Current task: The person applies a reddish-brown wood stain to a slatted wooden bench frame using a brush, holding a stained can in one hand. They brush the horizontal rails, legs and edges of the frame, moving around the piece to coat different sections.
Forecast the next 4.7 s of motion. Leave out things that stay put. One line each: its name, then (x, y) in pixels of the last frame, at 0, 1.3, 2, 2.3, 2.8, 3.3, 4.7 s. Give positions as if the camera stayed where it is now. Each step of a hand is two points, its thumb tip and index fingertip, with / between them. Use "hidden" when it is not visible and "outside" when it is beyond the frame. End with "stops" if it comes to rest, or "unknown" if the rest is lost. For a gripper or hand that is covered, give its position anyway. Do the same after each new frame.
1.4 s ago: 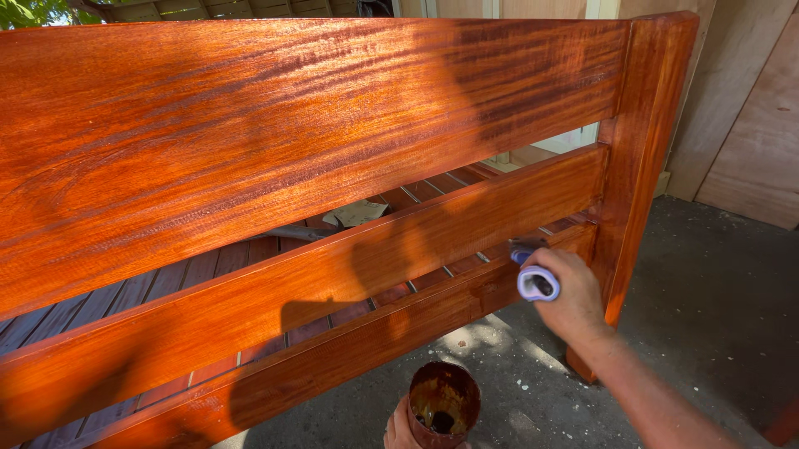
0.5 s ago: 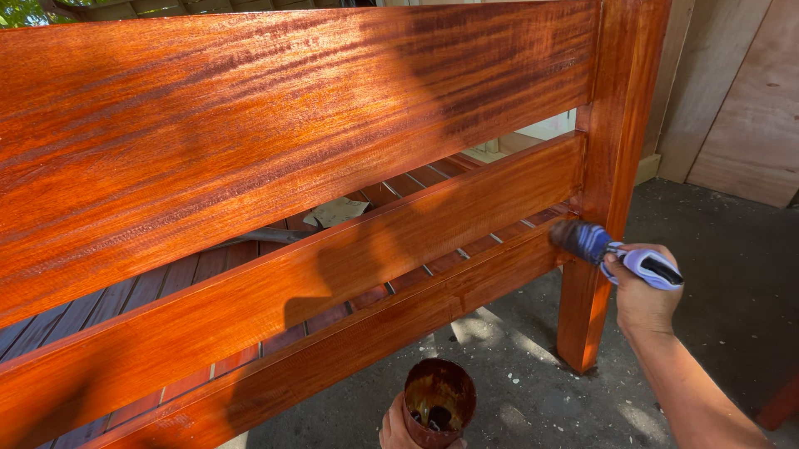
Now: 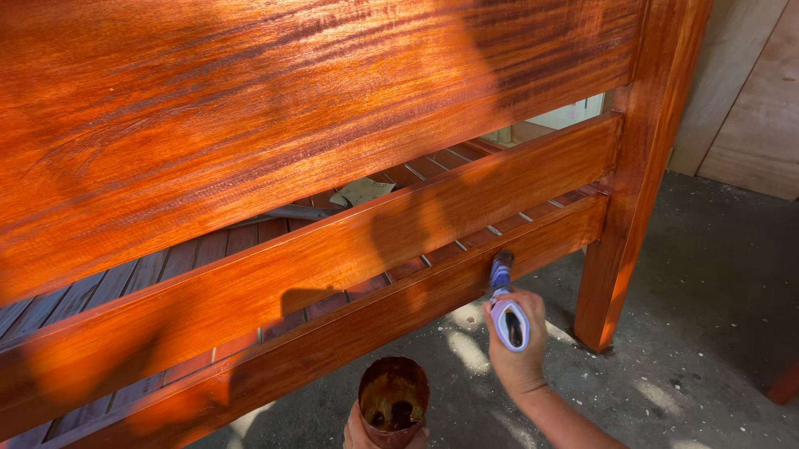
paintbrush with cloth-wrapped handle: (504, 303) (294, 385) (590, 260) (637, 242) (624, 266) (530, 302) outside
stained metal can of wood stain: (393, 402) outside (412, 383) (431, 372) (432, 368) hidden outside
left hand: (421, 430)/(363, 384) outside (431, 396)/(382, 357) (444, 383)/(397, 345) (453, 380)/(404, 343) unknown
right hand: (484, 307)/(500, 301) (289, 406)/(290, 389) (583, 269)/(596, 260) (625, 248)/(640, 243) (612, 275)/(625, 269) (513, 306)/(526, 300) outside

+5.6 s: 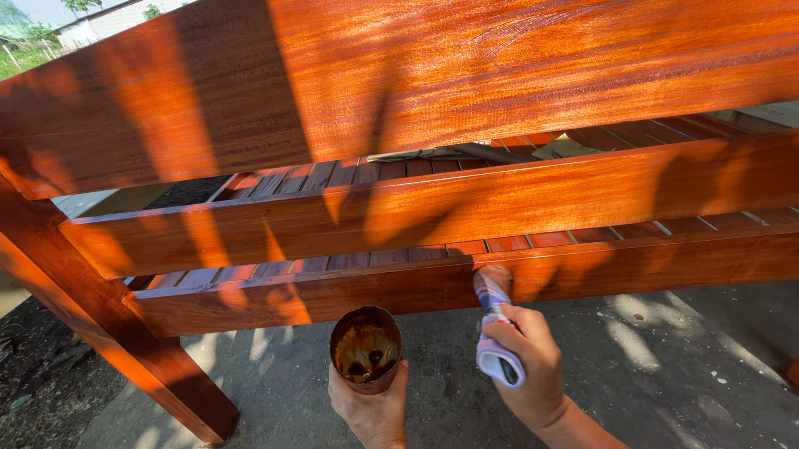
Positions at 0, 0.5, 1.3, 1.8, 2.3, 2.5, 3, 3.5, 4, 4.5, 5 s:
paintbrush with cloth-wrapped handle: (497, 324) (517, 317) (454, 328) (512, 326) (470, 304) (559, 278) (516, 280) (386, 294) (234, 298) (136, 304) (292, 294)
stained metal can of wood stain: (366, 350) (368, 348) (365, 348) (361, 348) (357, 348) (345, 347) (328, 349) (299, 355) (218, 383) (183, 398) (280, 355)
left hand: (405, 364)/(334, 359) (407, 362)/(339, 353) (407, 362)/(335, 354) (405, 360)/(335, 354) (398, 358)/(330, 355) (388, 356)/(318, 356) (374, 353)/(304, 355) (345, 362)/(268, 369) (266, 379)/(172, 409) (240, 390)/(140, 425) (326, 360)/(243, 365)
right hand: (482, 344)/(489, 328) (503, 333)/(511, 319) (440, 354)/(447, 336) (499, 345)/(506, 332) (458, 329)/(463, 318) (555, 299)/(554, 286) (526, 306)/(518, 295) (387, 320)/(382, 309) (236, 313)/(230, 304) (126, 309)/(124, 301) (292, 306)/(289, 296)

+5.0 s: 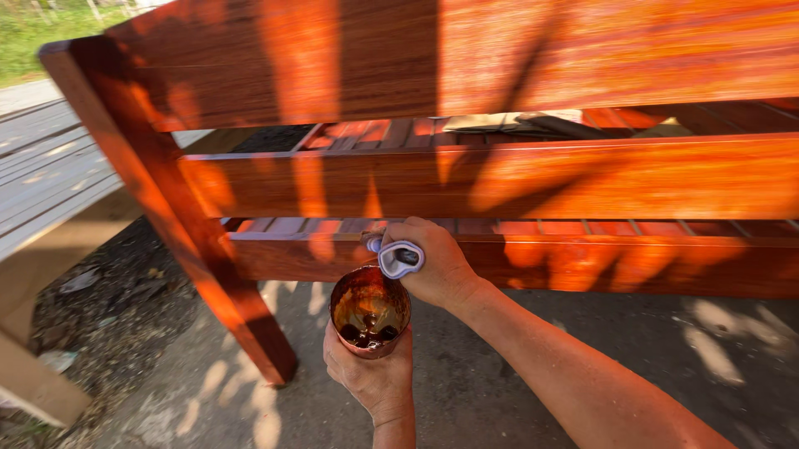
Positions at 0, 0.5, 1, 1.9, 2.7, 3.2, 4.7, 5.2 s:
paintbrush with cloth-wrapped handle: (392, 253) (669, 261) outside outside outside outside (439, 308) (625, 314)
stained metal can of wood stain: (370, 312) (485, 309) (536, 317) (558, 327) (567, 321) (478, 296) (333, 330) (457, 314)
left hand: (411, 323)/(336, 316) (521, 333)/(456, 303) (581, 345)/(544, 297) (598, 347)/(550, 296) (616, 340)/(559, 289) (518, 311)/(453, 292) (380, 337)/(314, 335) (496, 341)/(431, 309)
right hand: (390, 265)/(389, 255) (667, 279)/(666, 269) outside outside outside outside (429, 325)/(433, 309) (628, 330)/(627, 317)

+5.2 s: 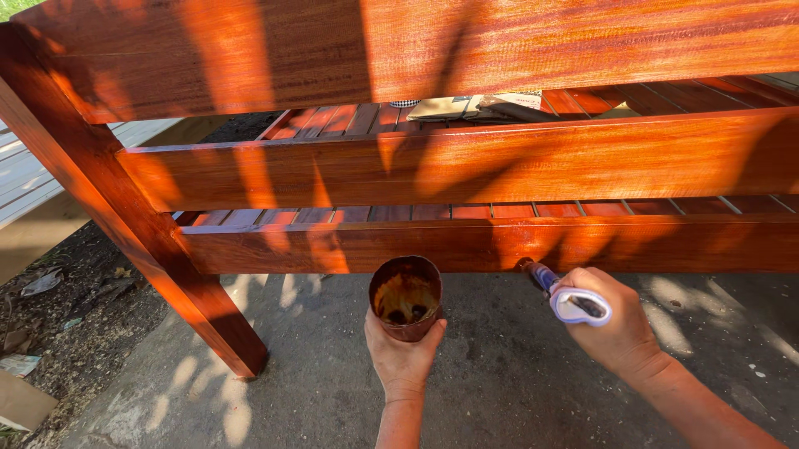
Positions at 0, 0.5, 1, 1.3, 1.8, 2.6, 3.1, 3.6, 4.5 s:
paintbrush with cloth-wrapped handle: (559, 292) (507, 317) (486, 321) (508, 332) (521, 310) (538, 295) (559, 294) (577, 306) (587, 300)
stained metal can of wood stain: (406, 298) (463, 314) (452, 305) (417, 306) (404, 305) (402, 303) stops
left hand: (443, 323)/(381, 294) (489, 342)/(429, 287) (477, 348)/(434, 293) (443, 339)/(386, 304) (435, 335)/(372, 306) (434, 331)/(371, 306) (435, 329)/(373, 304) (429, 324)/(368, 303) (434, 321)/(369, 304)
right hand: (562, 307)/(560, 295) (520, 342)/(509, 327) (491, 349)/(487, 329) (514, 372)/(504, 347) (525, 345)/(520, 324) (541, 328)/(533, 301) (556, 329)/(560, 304) (574, 346)/(577, 327) (586, 338)/(586, 329)

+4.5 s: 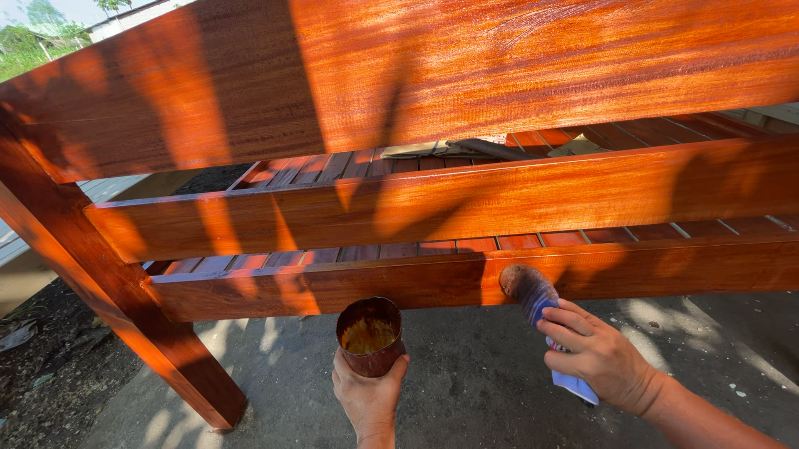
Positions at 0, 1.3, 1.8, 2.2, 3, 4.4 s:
paintbrush with cloth-wrapped handle: (549, 329) (600, 346) (391, 347) (477, 341) (486, 342) (284, 320)
stained metal can of wood stain: (371, 337) (357, 335) (276, 353) (308, 344) (288, 343) (147, 413)
left hand: (407, 358)/(341, 343) (396, 350)/(327, 343) (325, 355)/(262, 363) (352, 352)/(284, 356) (335, 344)/(260, 359) (208, 395)/(125, 433)
right hand: (552, 368)/(550, 359) (603, 385)/(590, 371) (391, 383)/(393, 385) (490, 379)/(492, 378) (490, 373)/(474, 367) (272, 353)/(269, 352)

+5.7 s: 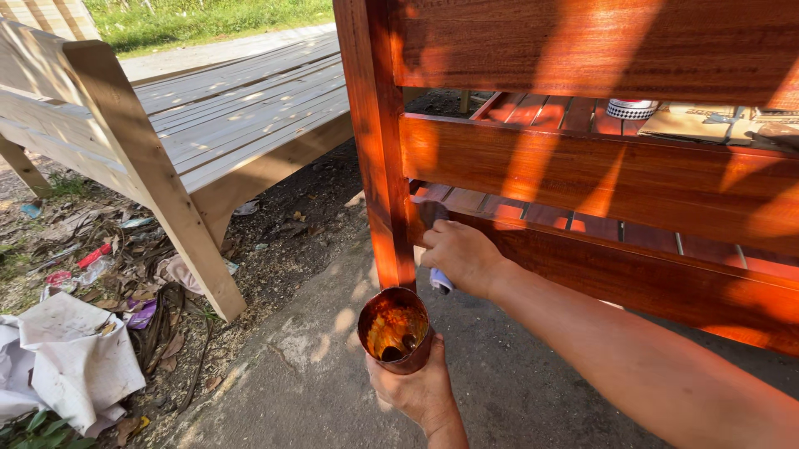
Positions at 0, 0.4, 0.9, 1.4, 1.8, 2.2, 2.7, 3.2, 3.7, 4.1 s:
paintbrush with cloth-wrapped handle: (434, 244) (421, 277) (480, 291) (433, 280) (512, 312) (483, 294) (524, 270) (487, 335) (481, 282) (492, 308)
stained metal can of wood stain: (396, 331) (385, 333) (389, 331) (383, 332) (392, 331) (383, 330) (437, 326) (466, 326) (413, 338) (408, 335)
left hand: (441, 337)/(373, 339) (428, 335)/(357, 349) (433, 338)/(360, 347) (432, 334)/(356, 351) (437, 336)/(368, 346) (430, 336)/(359, 347) (472, 342)/(406, 319) (500, 355)/(441, 313) (447, 354)/(385, 343) (444, 350)/(375, 344)
right hand: (441, 266)/(439, 268) (431, 302)/(423, 297) (480, 317)/(473, 314) (436, 303)/(432, 301) (513, 333)/(507, 334) (485, 317)/(479, 314) (512, 293)/(510, 275) (479, 345)/(474, 338) (483, 282)/(489, 269) (509, 300)/(503, 301)

